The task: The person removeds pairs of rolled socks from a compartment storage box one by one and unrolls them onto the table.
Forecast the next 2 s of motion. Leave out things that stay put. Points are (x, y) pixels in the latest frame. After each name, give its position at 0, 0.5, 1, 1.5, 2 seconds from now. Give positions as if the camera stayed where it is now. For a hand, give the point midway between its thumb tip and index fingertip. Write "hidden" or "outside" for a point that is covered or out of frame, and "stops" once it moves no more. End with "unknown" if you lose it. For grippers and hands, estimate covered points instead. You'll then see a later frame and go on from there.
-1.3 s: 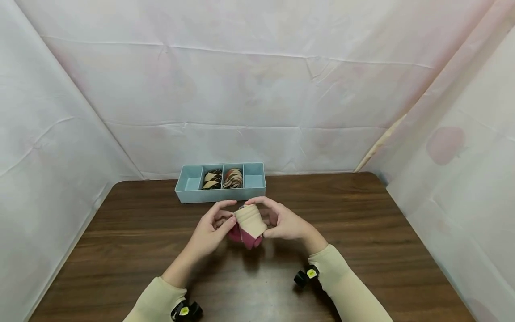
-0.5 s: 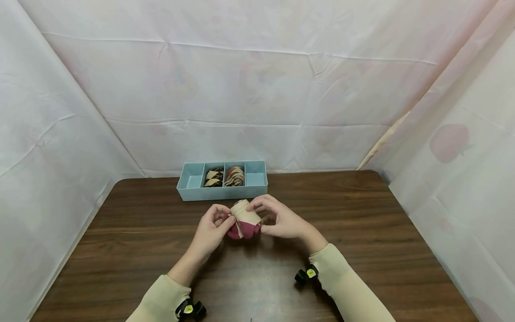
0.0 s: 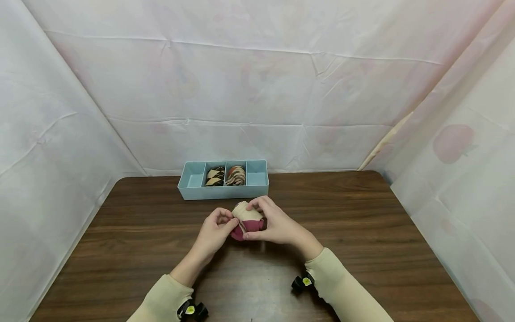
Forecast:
beige sock with maroon toe and purple stripes: (246, 223) (247, 234) (248, 235) (246, 239) (245, 242)
beige sock with maroon toe and purple stripes: (248, 216) (248, 226) (250, 225) (249, 228) (248, 230)
left hand: (234, 221) (235, 233) (235, 235) (236, 238) (233, 241)

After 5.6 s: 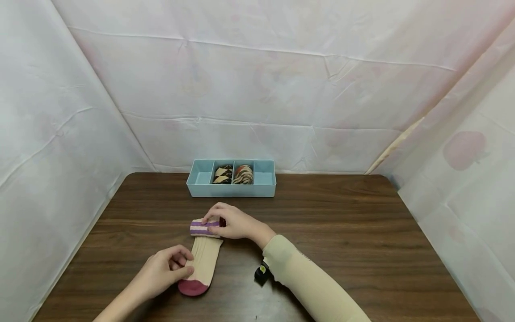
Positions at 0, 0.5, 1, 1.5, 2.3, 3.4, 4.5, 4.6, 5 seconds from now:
right hand: (204, 229) (204, 239) (205, 241) (205, 239) (207, 211) (213, 220) (215, 224) (215, 221) (214, 196)

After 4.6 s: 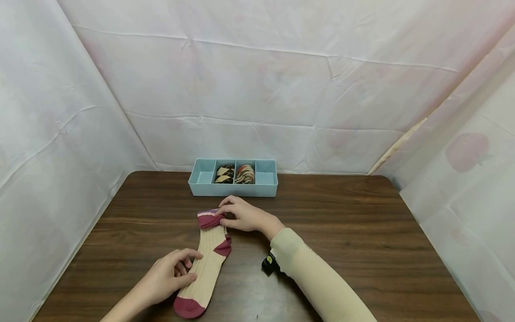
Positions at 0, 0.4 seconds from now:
right hand: (216, 220) (215, 195)

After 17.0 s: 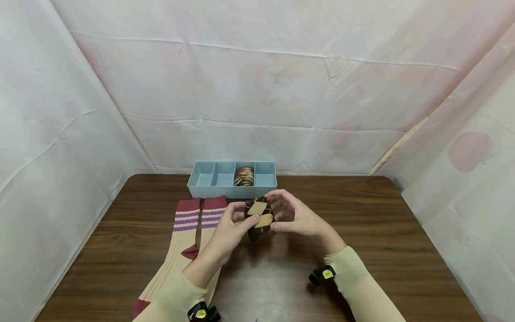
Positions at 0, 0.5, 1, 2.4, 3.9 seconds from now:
brown argyle pair of socks: (259, 217) (258, 217) (261, 219) (265, 221) (267, 236)
left hand: (251, 212) (249, 214) (252, 217) (253, 226) (258, 246)
right hand: (266, 212) (262, 212) (266, 212) (266, 217) (271, 221)

